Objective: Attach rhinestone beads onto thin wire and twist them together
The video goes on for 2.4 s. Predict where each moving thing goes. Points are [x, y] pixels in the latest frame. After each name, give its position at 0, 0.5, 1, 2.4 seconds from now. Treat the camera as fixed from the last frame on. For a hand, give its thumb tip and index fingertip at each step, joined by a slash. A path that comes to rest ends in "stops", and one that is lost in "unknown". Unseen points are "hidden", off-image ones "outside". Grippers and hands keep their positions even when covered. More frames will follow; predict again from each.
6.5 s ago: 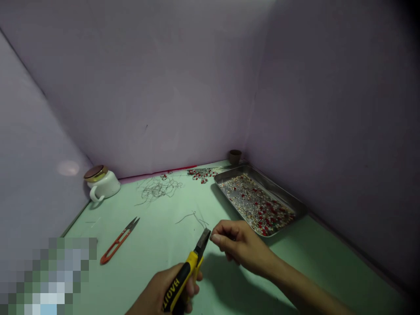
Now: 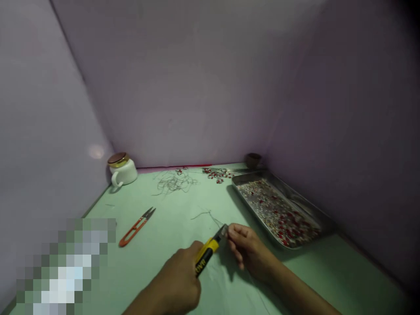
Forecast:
yellow and black pliers: [210, 248] [207, 256] [207, 262] hidden
left hand: [196, 281]/[205, 265] [197, 288]/[208, 270] [202, 310]/[212, 286] unknown
right hand: [227, 228]/[228, 238] [226, 238]/[231, 247] [230, 240]/[231, 249] [226, 238]/[226, 245]

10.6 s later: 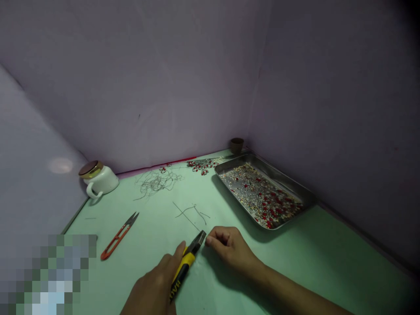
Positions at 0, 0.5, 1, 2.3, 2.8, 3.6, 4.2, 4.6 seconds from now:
yellow and black pliers: hidden [186, 265] hidden [152, 278] [176, 255] [180, 256] [184, 251] [165, 237]
long thin wire: [206, 238] [207, 239] [205, 236] [215, 252] [212, 245] [212, 248] [215, 246] [216, 245]
right hand: [207, 238]/[211, 250] [207, 238]/[207, 248] [207, 234]/[207, 245] [207, 224]/[207, 228] [207, 241]/[203, 249] [206, 245]/[201, 252] [210, 239]/[207, 251] [211, 238]/[208, 248]

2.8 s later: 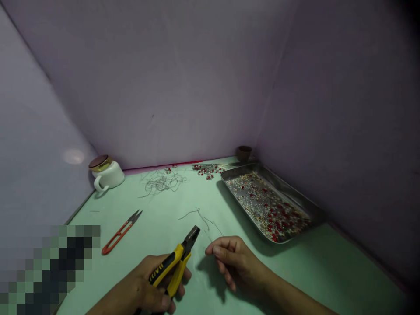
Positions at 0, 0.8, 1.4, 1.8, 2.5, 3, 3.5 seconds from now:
yellow and black pliers: [178, 257] [183, 259] [187, 254] [168, 238] [189, 260] [180, 247] [188, 262]
long thin wire: [217, 252] [216, 254] [220, 252] [221, 252] [230, 260] [223, 257] [221, 254]
left hand: [166, 308]/[186, 276] [169, 312]/[187, 280] [166, 295]/[178, 283] [167, 265]/[172, 251] [169, 309]/[189, 290] [170, 290]/[184, 265] outside/[193, 279]

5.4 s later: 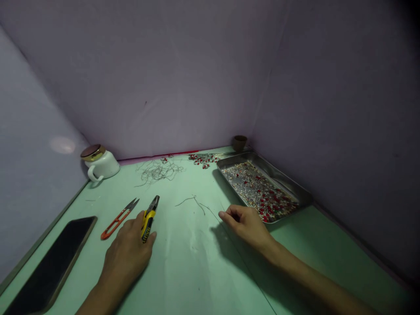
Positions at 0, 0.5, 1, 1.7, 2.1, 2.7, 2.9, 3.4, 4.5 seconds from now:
long thin wire: [233, 242] [234, 240] [228, 233] [232, 237] stops
twisted branched wire piece: [194, 198] [194, 198] [194, 198] [189, 205] [199, 237] [198, 247] [198, 246] stops
left hand: [150, 230]/[148, 217] [151, 228]/[144, 212] [152, 228]/[147, 213] [163, 223]/[166, 211] [198, 238]/[199, 243] [198, 246]/[199, 254] [198, 246]/[197, 251] [198, 249]/[198, 256] [196, 245]/[196, 251]
right hand: [220, 213]/[230, 227] [231, 215]/[227, 213] [217, 217]/[213, 220] [196, 206]/[196, 208] [203, 240]/[203, 243] [202, 248]/[197, 250] [202, 246]/[198, 249] [203, 248]/[200, 252] [203, 242]/[201, 249]

